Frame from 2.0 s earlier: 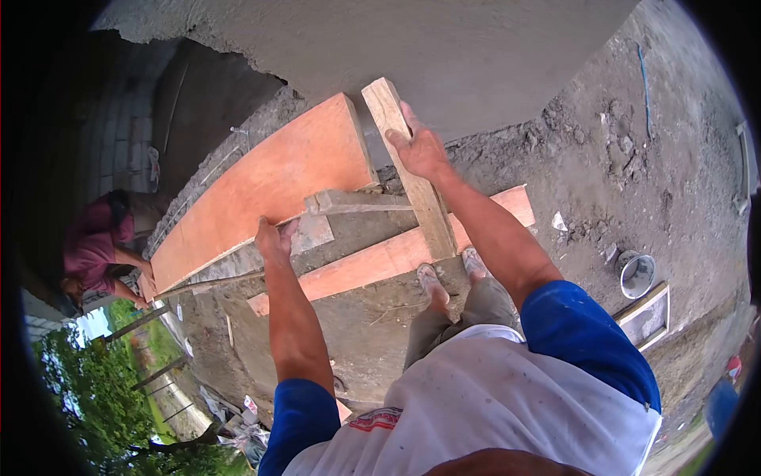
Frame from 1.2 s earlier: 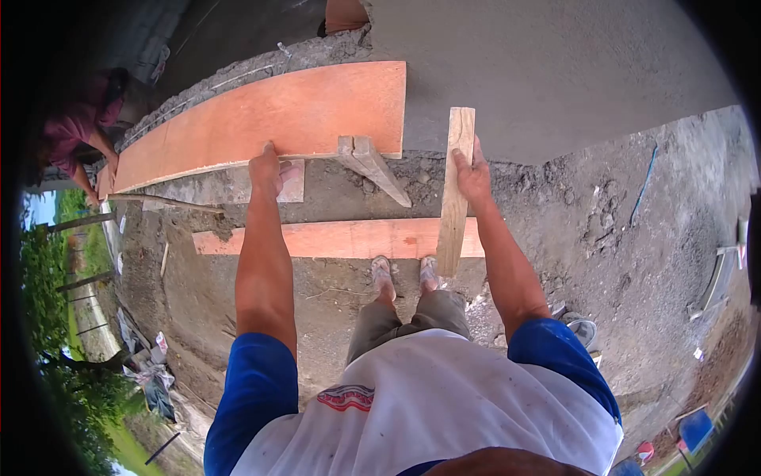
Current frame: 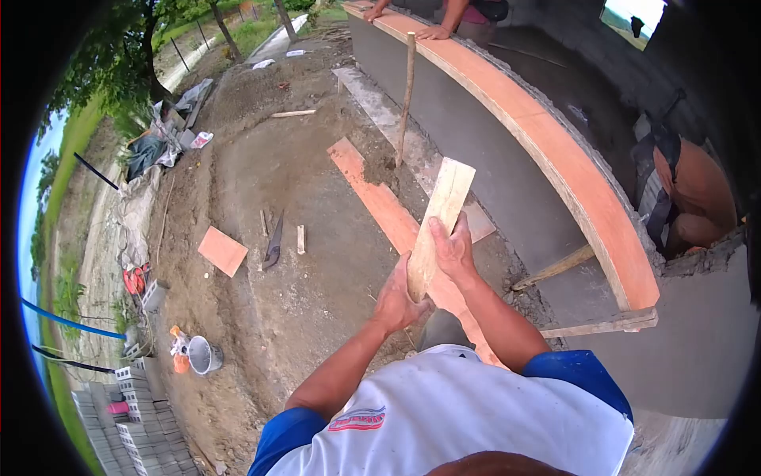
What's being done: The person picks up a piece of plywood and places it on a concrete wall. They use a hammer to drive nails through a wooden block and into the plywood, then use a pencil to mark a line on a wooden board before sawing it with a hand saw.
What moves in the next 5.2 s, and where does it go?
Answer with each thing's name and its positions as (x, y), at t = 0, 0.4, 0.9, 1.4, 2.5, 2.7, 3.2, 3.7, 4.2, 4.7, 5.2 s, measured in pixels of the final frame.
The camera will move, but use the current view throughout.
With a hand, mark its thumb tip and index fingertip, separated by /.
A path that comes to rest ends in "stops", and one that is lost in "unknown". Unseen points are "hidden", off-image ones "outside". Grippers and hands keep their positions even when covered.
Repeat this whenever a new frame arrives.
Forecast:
thick wooden block: (438, 228) (298, 168) (261, 126) (272, 66) (315, 19) (332, 17) (341, 11) stops
left hand: (431, 303)/(406, 250) (284, 204)/(297, 181) (248, 148)/(255, 138) (254, 68)/(266, 69) (314, 16)/(322, 16) (330, 13)/(338, 15) (340, 7)/(348, 9) stops
right hand: (430, 221)/(443, 208) (321, 115)/(316, 118) (278, 93)/(279, 100) (302, 44)/(297, 49) (344, 12)/(344, 0) stops

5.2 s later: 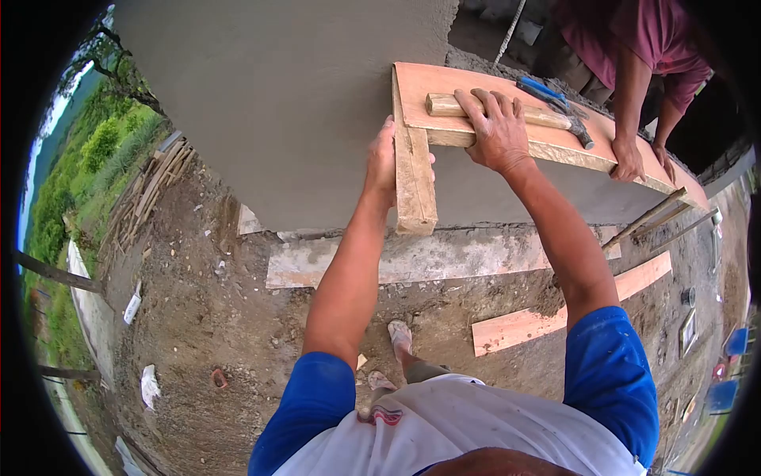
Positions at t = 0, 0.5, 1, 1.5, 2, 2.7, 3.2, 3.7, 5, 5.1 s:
thick wooden block: (411, 158) (414, 160) (414, 162) (411, 163) (408, 162) (414, 161) (389, 199) (398, 188) (413, 159) (413, 161)
left hand: (391, 122)/(415, 124) (401, 129)/(417, 123) (402, 131)/(418, 120) (402, 128)/(418, 121) (391, 127)/(417, 125) (403, 129)/(416, 124) (387, 213)/(379, 176) (391, 193)/(391, 164) (411, 146)/(390, 131) (412, 147)/(390, 130)

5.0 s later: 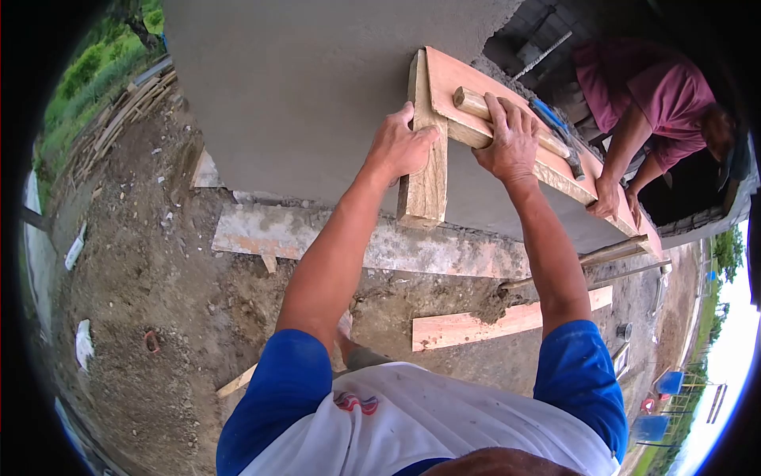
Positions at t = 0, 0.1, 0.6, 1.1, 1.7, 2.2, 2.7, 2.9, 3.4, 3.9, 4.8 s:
thick wooden block: (426, 145) (424, 148) (404, 149) (409, 158) (398, 152) (365, 143) (361, 142) (373, 144) (412, 144) (390, 144) (383, 147)
left hand: (431, 132)/(408, 111) (434, 133)/(409, 110) (438, 124)/(426, 106) (444, 142)/(423, 114) (442, 122)/(429, 98) (447, 125)/(432, 101) (433, 120)/(415, 96) (443, 121)/(426, 97) (441, 117)/(430, 96) (426, 107)/(424, 99) (442, 122)/(439, 105)

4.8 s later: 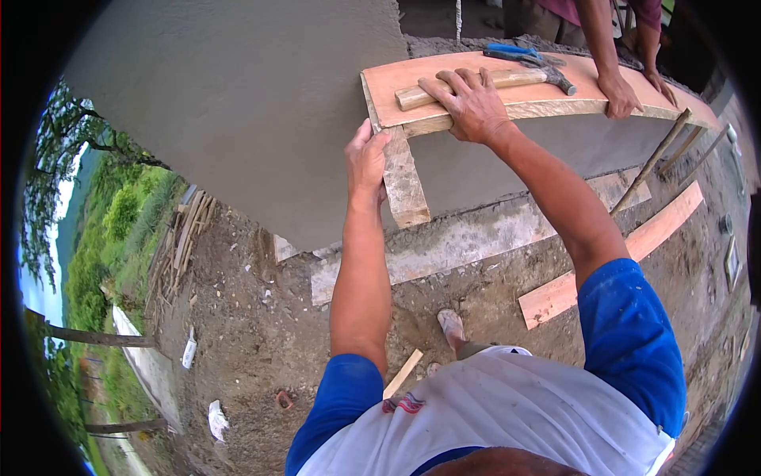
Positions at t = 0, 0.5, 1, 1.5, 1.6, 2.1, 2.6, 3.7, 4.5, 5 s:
thick wooden block: (400, 163) (373, 379) (413, 364) (449, 349) (481, 338) (582, 315) stops
short wooden block with nails: hidden hidden (639, 344) (639, 344) (639, 344) (639, 344) (639, 344) (617, 359) (571, 356) (513, 362)
left hand: (387, 135)/(387, 118) (378, 378)/(376, 375) (381, 436)/(376, 431) (482, 369)/(481, 362) (518, 358)/(517, 350) (581, 357)/(574, 344) (559, 367)/(554, 367) (632, 355)/(626, 350) (452, 413)/(443, 410) (468, 439)/(461, 435)
right hand: (454, 113)/(422, 81) (464, 135)/(436, 93) (536, 419)/(547, 411) (577, 420)/(585, 415) (587, 420)/(594, 417) (627, 362)/(625, 370) (633, 344)/(629, 349) (636, 355)/(625, 352) (563, 364)/(562, 357) (508, 369)/(506, 354)

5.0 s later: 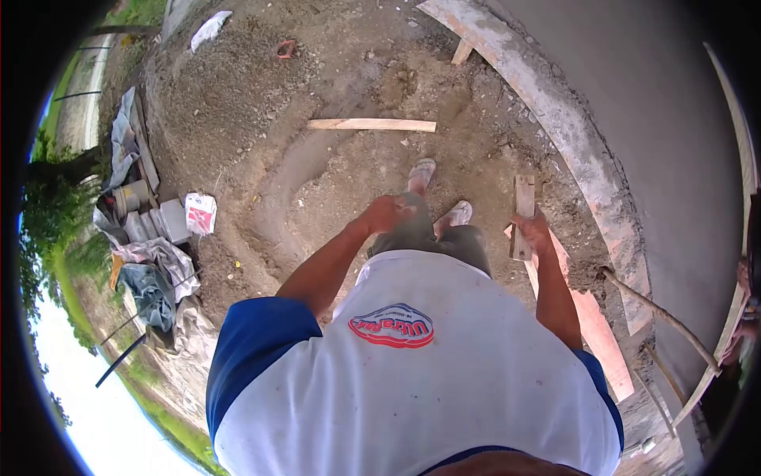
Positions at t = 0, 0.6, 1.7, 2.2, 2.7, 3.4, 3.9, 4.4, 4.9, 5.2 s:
short wooden block with nails: (523, 217) (333, 188) (318, 177) hidden hidden hidden hidden hidden hidden hidden
long narrow wooden batten: (372, 124) (372, 124) (421, 131) (435, 24) (638, 140) (660, 146) (627, 127) (565, 52) (617, 109) (656, 147)
left hand: (410, 215)/(407, 205) (349, 209)/(341, 206) (400, 103)/(402, 112) (423, 9)/outside (696, 68)/(672, 25) (698, 73)/(676, 27) (695, 77)/(679, 33) (634, 34)/(620, 8) (671, 35)/(669, 50) unknown
right hand: (512, 215)/(519, 206) (438, 150)/(443, 140) (434, 162)/(440, 164) outside/(503, 5) unknown

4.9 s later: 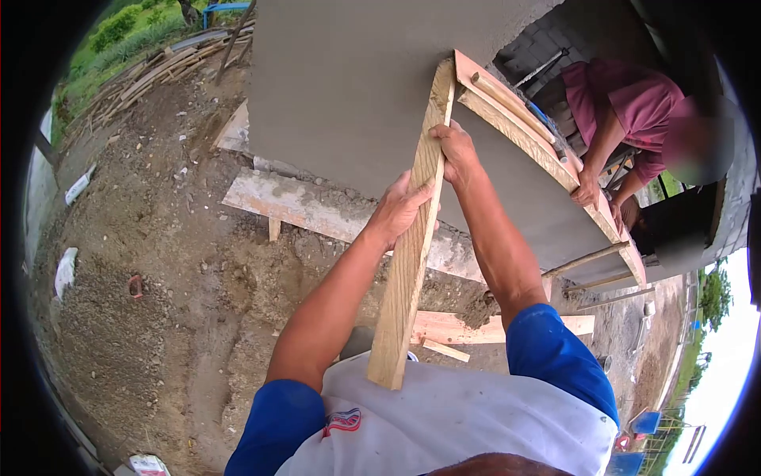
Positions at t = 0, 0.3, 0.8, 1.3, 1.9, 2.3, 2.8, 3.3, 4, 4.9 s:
long narrow wooden batten: (415, 226) (451, 231) (436, 221) (446, 211) (450, 213) stops
left hand: (432, 176)/(433, 176) (458, 161)/(456, 163) (448, 171)/(448, 163) (456, 171)/(455, 159) (464, 175)/(463, 166) (467, 173)/(468, 161) (466, 176)/(458, 163) (467, 177)/(460, 166) (468, 177)/(459, 166) (469, 177)/(467, 162)
right hand: (432, 130)/(431, 118) (456, 118)/(463, 111) (463, 104)/(468, 70) (473, 103)/(467, 79) (477, 97)/(469, 79) (479, 98)/(470, 81) (478, 101)/(468, 78) (471, 98)/(465, 77) (470, 100)/(465, 78) (478, 100)/(470, 80)

